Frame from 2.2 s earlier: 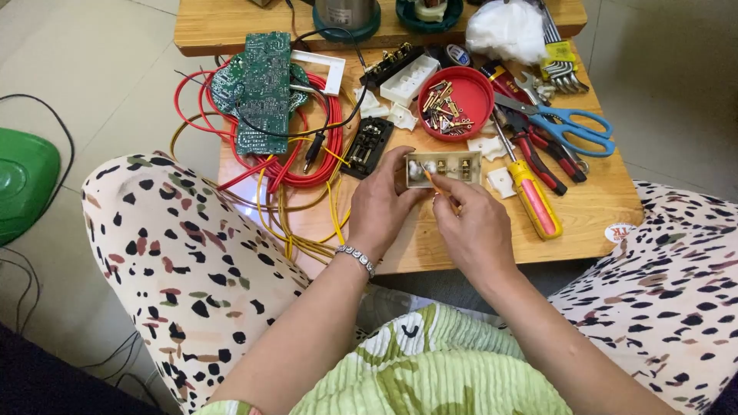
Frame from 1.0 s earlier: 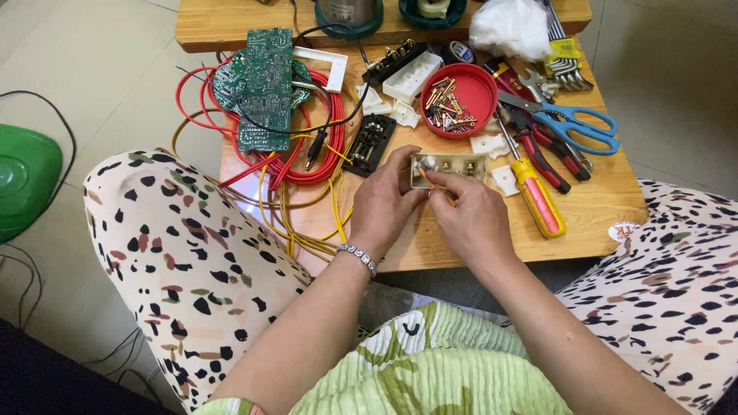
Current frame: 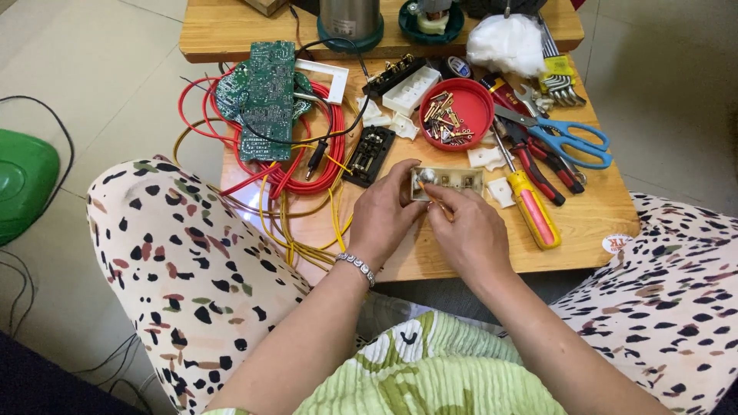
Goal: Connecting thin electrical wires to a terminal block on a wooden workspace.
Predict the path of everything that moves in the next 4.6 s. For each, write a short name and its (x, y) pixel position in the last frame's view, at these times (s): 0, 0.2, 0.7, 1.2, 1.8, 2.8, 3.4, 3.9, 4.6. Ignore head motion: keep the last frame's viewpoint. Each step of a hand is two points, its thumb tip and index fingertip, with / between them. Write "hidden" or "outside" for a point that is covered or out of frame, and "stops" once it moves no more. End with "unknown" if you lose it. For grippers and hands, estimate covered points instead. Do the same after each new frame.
right hand: (433, 208)/(425, 192) (432, 208)/(424, 192) (448, 210)/(439, 192) (438, 212)/(431, 194) (433, 209)/(425, 196) (435, 218)/(427, 205) (444, 215)/(430, 203) (457, 216)/(442, 208) (457, 216)/(443, 205)

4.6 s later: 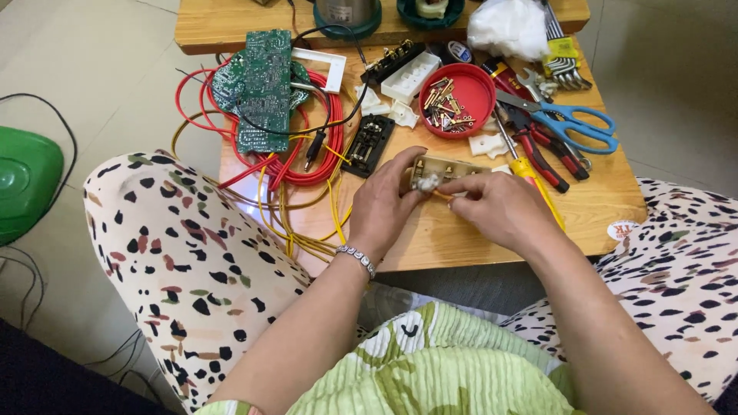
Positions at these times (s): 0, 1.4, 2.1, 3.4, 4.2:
thin orange stick: (444, 195) (454, 191) (468, 196) (442, 194) (438, 197)
right hand: (458, 209)/(445, 199) (470, 206)/(463, 190) (488, 212)/(474, 200) (451, 210)/(445, 201) (449, 207)/(443, 203)

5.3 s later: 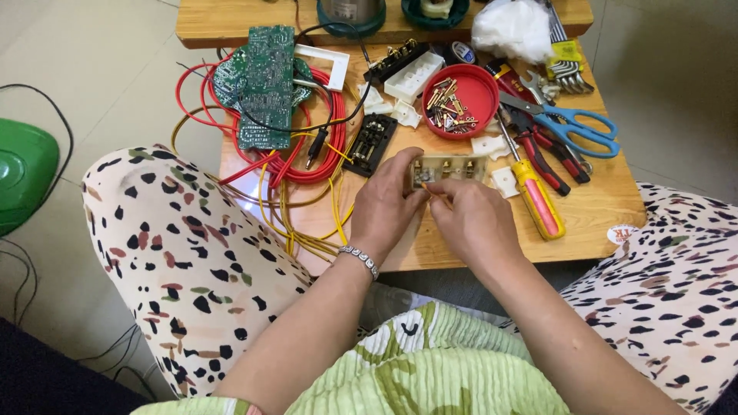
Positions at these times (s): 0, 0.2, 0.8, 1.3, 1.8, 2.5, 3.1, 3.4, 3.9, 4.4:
right hand: (432, 200)/(427, 194) (444, 203)/(433, 195) (429, 193)/(429, 188) (427, 197)/(424, 195) (443, 197)/(439, 192) (430, 198)/(427, 196) (440, 197)/(432, 195) (445, 198)/(440, 198) (441, 203)/(434, 202) (448, 200)/(443, 193)

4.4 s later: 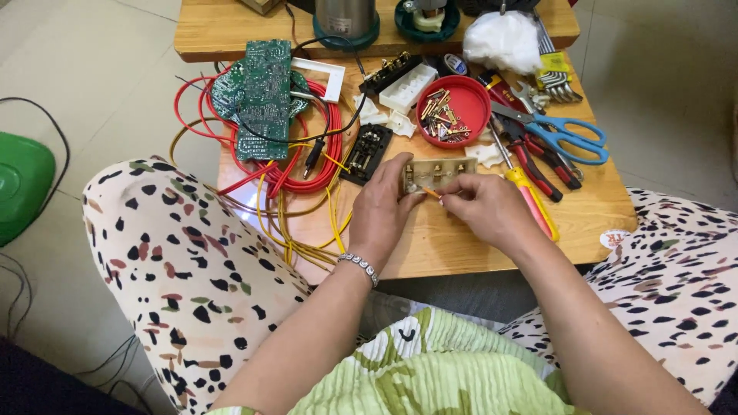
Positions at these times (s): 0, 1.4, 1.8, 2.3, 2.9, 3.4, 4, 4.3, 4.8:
thin orange stick: (432, 194) (432, 191) (431, 190) (436, 179) (430, 189) (428, 175) (418, 175) (420, 175) (424, 178)
small cotton wad: (413, 187) (414, 187) (413, 187) (417, 173) (412, 184) (417, 166) stops
right hand: (445, 204)/(440, 198) (448, 188)/(435, 184) (447, 194)/(437, 190) (451, 184)/(440, 178) (446, 192)/(435, 188) (444, 180)/(436, 181) (429, 180)/(423, 182) (431, 181)/(425, 183) (435, 185)/(428, 182)

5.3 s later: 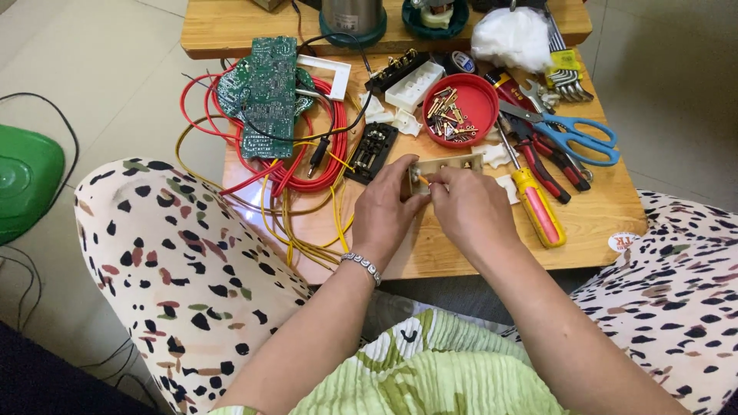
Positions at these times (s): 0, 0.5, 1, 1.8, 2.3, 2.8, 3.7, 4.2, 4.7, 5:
thin orange stick: (424, 180) (422, 180) (444, 179) (438, 178) (428, 188) (439, 181) (427, 196) (434, 196) (470, 192) (458, 203)
small cotton wad: (415, 173) (416, 171) (415, 172) (414, 173) (413, 177) (412, 185) (410, 190) (411, 192) (432, 175) (424, 185)
right hand: (438, 188)/(431, 187) (434, 192)/(426, 189) (453, 190)/(446, 184) (451, 191)/(442, 188) (444, 198)/(433, 190) (457, 196)/(447, 189) (443, 205)/(432, 198) (450, 203)/(440, 198) (472, 201)/(465, 188) (454, 207)/(443, 197)

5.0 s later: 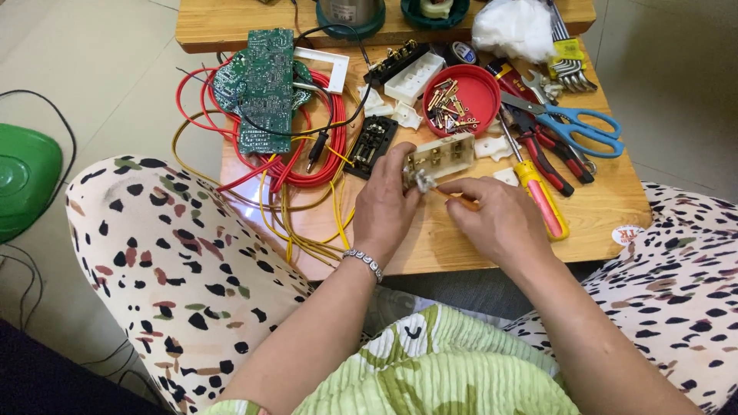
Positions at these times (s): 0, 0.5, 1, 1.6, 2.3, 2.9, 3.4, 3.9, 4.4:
thin orange stick: (459, 199) (469, 187) (483, 176) (483, 175) (479, 174) (474, 172) stops
right hand: (455, 203)/(443, 193) (463, 194)/(456, 180) (487, 188)/(481, 177) (491, 184)/(481, 174) (484, 180)/(475, 174) stops

